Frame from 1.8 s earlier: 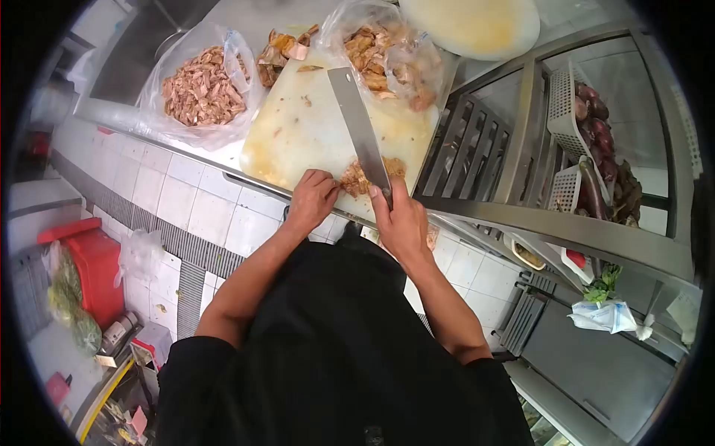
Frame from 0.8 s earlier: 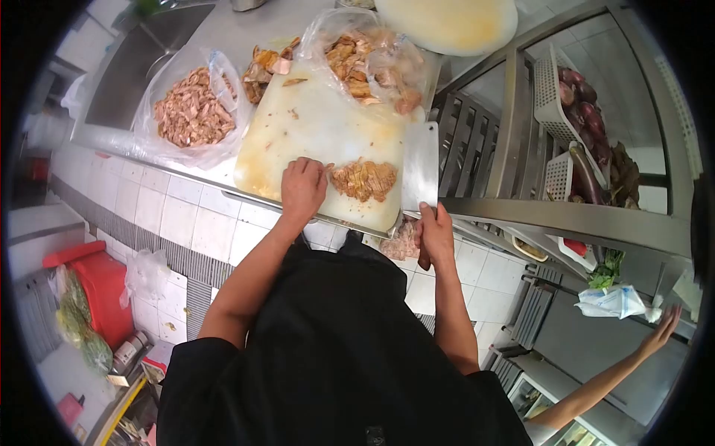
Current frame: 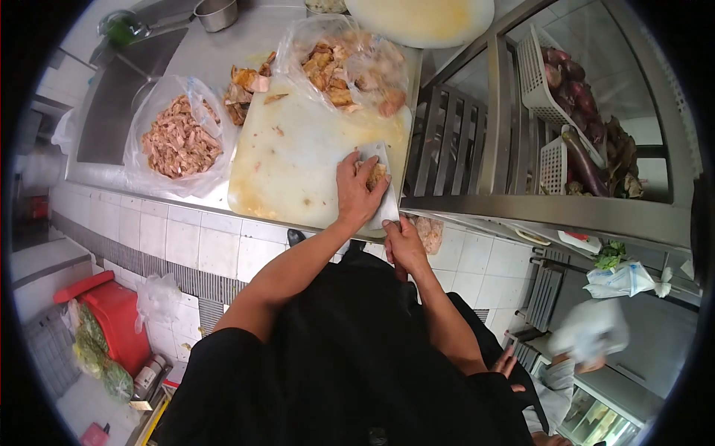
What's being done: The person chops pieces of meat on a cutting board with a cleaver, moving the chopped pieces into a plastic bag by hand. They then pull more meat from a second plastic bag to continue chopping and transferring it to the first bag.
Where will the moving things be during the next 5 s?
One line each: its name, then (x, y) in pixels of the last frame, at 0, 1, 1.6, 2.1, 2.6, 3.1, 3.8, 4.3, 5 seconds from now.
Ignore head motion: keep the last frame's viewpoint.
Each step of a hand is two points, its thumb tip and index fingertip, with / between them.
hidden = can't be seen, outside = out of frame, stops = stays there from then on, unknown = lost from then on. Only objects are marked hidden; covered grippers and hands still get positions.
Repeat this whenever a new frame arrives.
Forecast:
steel cleaver: (387, 201) (264, 139) (328, 161) (391, 158) (389, 195) (393, 191) (397, 188) (395, 182) (383, 169)
pile of chopped meat: (377, 175) (163, 135) hidden hidden hidden hidden hidden hidden hidden
left hand: (388, 180)/(375, 159) (182, 138)/(171, 120) (168, 133)/(168, 125) (157, 139)/(154, 132) (326, 56)/(331, 53) (330, 45)/(324, 48) (326, 50)/(333, 40) (287, 45)/(288, 46) (291, 169)/(296, 164)
right hand: (383, 222)/(385, 229) (274, 172)/(284, 177) (333, 194)/(341, 202) (386, 209)/(392, 203) (393, 232)/(401, 232) (406, 228)/(412, 224) (413, 227)/(418, 223) (410, 218)/(416, 215) (388, 207)/(396, 200)

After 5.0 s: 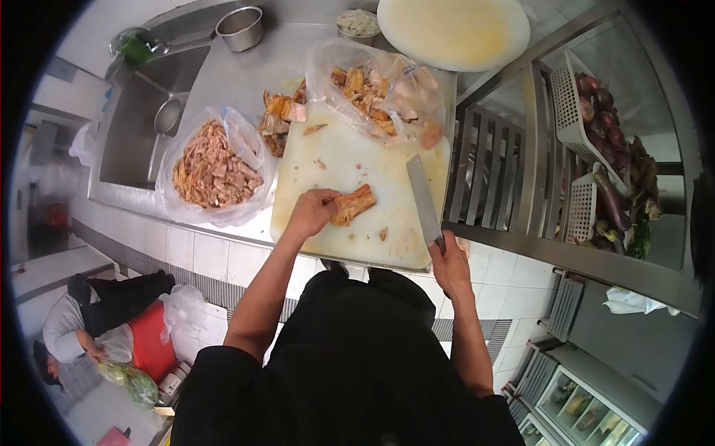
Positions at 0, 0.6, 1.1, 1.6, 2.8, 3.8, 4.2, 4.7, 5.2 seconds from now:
steel cleaver: (426, 206) (416, 209) (402, 214) (400, 207) (393, 214) (396, 202) (393, 210) (399, 200) (411, 190)
thick browned piece of meat: (352, 205) (382, 222) (391, 233) stops
left hand: (336, 205)/(339, 199) (370, 232)/(372, 208) (384, 245)/(381, 229) (384, 243)/(381, 227) (383, 243)/(377, 229) stops
right hand: (431, 244)/(437, 235) (426, 245)/(435, 236) (425, 241)/(433, 232) (422, 240)/(430, 229) (414, 242)/(422, 234) (417, 242)/(426, 232) (417, 244)/(425, 234) (416, 245)/(425, 235) (425, 244)/(435, 228)

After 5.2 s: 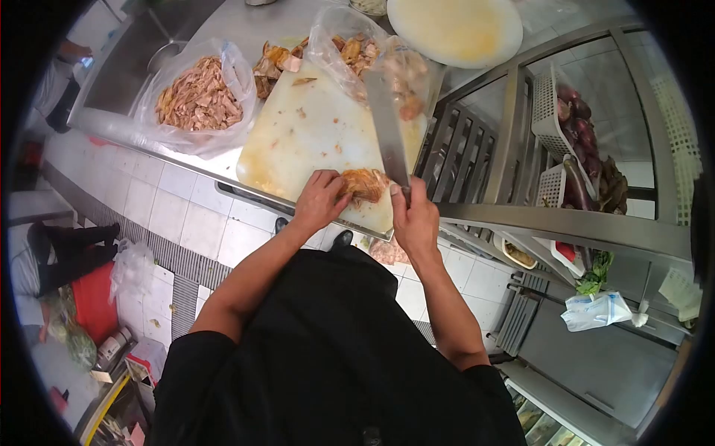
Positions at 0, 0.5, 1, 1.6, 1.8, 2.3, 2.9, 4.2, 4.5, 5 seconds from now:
steel cleaver: (388, 134) (396, 133) (366, 146) (350, 169) (352, 169) (344, 163) (345, 160) (352, 140) (351, 138) (368, 163)
left hand: (348, 197)/(343, 184) (347, 195)/(344, 182) (344, 195)/(340, 185) (343, 196)/(340, 187) (341, 199)/(339, 189) (339, 198)/(339, 189) (213, 208)/(229, 204) (338, 199)/(335, 193) (347, 217)/(344, 206) (348, 208)/(341, 202)
right hand: (394, 189)/(405, 176) (393, 192)/(405, 181) (377, 200)/(388, 195) (365, 203)/(377, 200) (367, 204)/(379, 201) (361, 199)/(372, 194) (363, 190)/(370, 177) (367, 187)/(377, 187) (366, 179)/(377, 178) (383, 201)/(392, 204)

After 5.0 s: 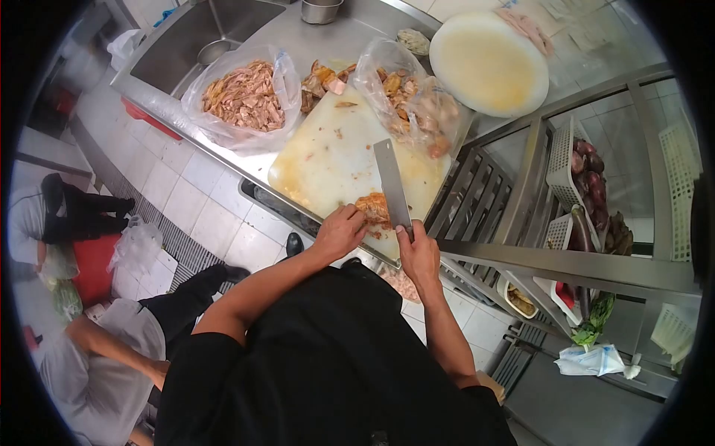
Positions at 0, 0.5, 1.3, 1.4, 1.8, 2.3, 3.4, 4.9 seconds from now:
steel cleaver: (393, 190) (380, 188) (374, 165) (362, 184) (362, 184) (363, 184) (369, 168) (420, 231)
thick browned piece of meat: (375, 209) (376, 210) (374, 207) (384, 207) (386, 205) (386, 205) (386, 205) (394, 211)
left hand: (366, 229)/(361, 222) (365, 228)/(363, 222) (355, 215)/(354, 212) (354, 216)/(354, 213) (240, 166)/(268, 184) (140, 169)/(165, 172) (356, 215)/(353, 211) (388, 228)/(391, 186)
right hand: (401, 227)/(408, 232) (389, 226)/(400, 227) (381, 211)/(390, 212) (372, 217)/(381, 218) (371, 219)/(380, 216) (374, 217)/(384, 217) (379, 205)/(387, 208) (421, 256)/(418, 261)

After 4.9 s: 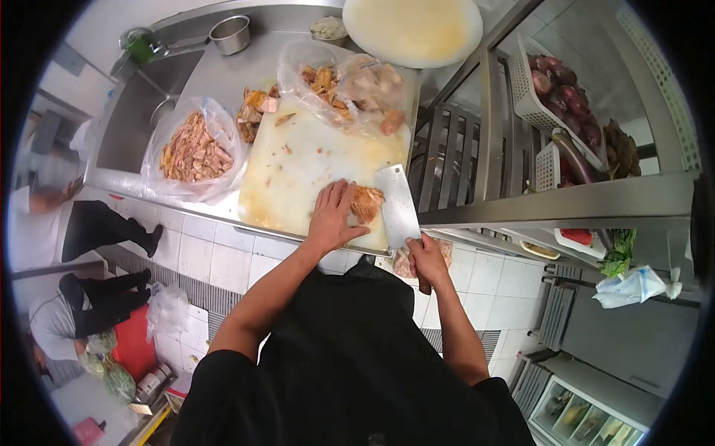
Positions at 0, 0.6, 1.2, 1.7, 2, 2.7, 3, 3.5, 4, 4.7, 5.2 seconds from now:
steel cleaver: (399, 214) (375, 230) (223, 148) (334, 187) (382, 212) (407, 232) (399, 220) (393, 220) (424, 235) (434, 236) (437, 235)
thick browned piece of meat: (365, 203) (368, 200) (187, 141) hidden hidden hidden hidden hidden hidden hidden hidden
left hand: (363, 223)/(350, 182) (380, 204)/(367, 180) (184, 134)/(182, 124) (201, 116)/(201, 115) (197, 141)/(193, 132) (364, 200)/(367, 197) (219, 152)/(220, 141) (330, 88)/(327, 77) (397, 101)/(398, 94) (381, 79)/(386, 73) (348, 71)/(346, 66)
right hand: (407, 239)/(407, 245) (365, 245)/(365, 252) (239, 180)/(254, 181) (335, 220)/(337, 224) (379, 246)/(379, 252) (402, 264)/(402, 269) (398, 253)/(398, 255) (397, 255)/(402, 264) (420, 270)/(422, 281) (433, 271)/(435, 279) (436, 271)/(439, 279)

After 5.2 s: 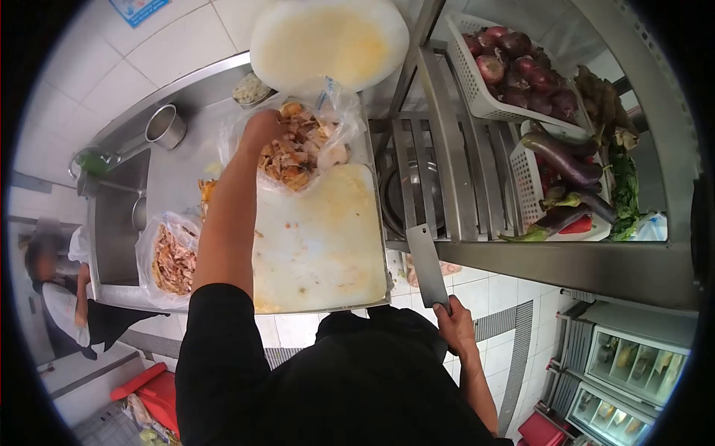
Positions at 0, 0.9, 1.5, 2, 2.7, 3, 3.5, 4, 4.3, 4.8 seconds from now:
steel cleaver: (428, 270) (410, 261) (401, 263) (369, 255) (390, 267) (386, 265) (375, 259) (340, 265) (336, 260) (330, 262)
long narrow strip of meat: hidden hidden hidden (319, 230) (320, 206) (298, 224) (314, 268) (337, 279) stops
pale pink piece of meat: hidden hidden (276, 161) (267, 227) stops
left hand: (285, 129)/(282, 122) (309, 150)/(316, 124) (294, 150)/(293, 127) (268, 222)/(257, 198) (313, 221)/(314, 222) (300, 237)/(302, 233) (295, 262)/(297, 247) (323, 289)/(321, 282) stops
right hand: (436, 307)/(442, 311) (423, 298)/(431, 302) (412, 299)/(420, 302) (386, 287)/(396, 289) (403, 297)/(405, 298) (398, 296)/(402, 297) (393, 291)/(395, 275) (370, 296)/(376, 286) (367, 290)/(376, 280) (363, 288)/(370, 278)

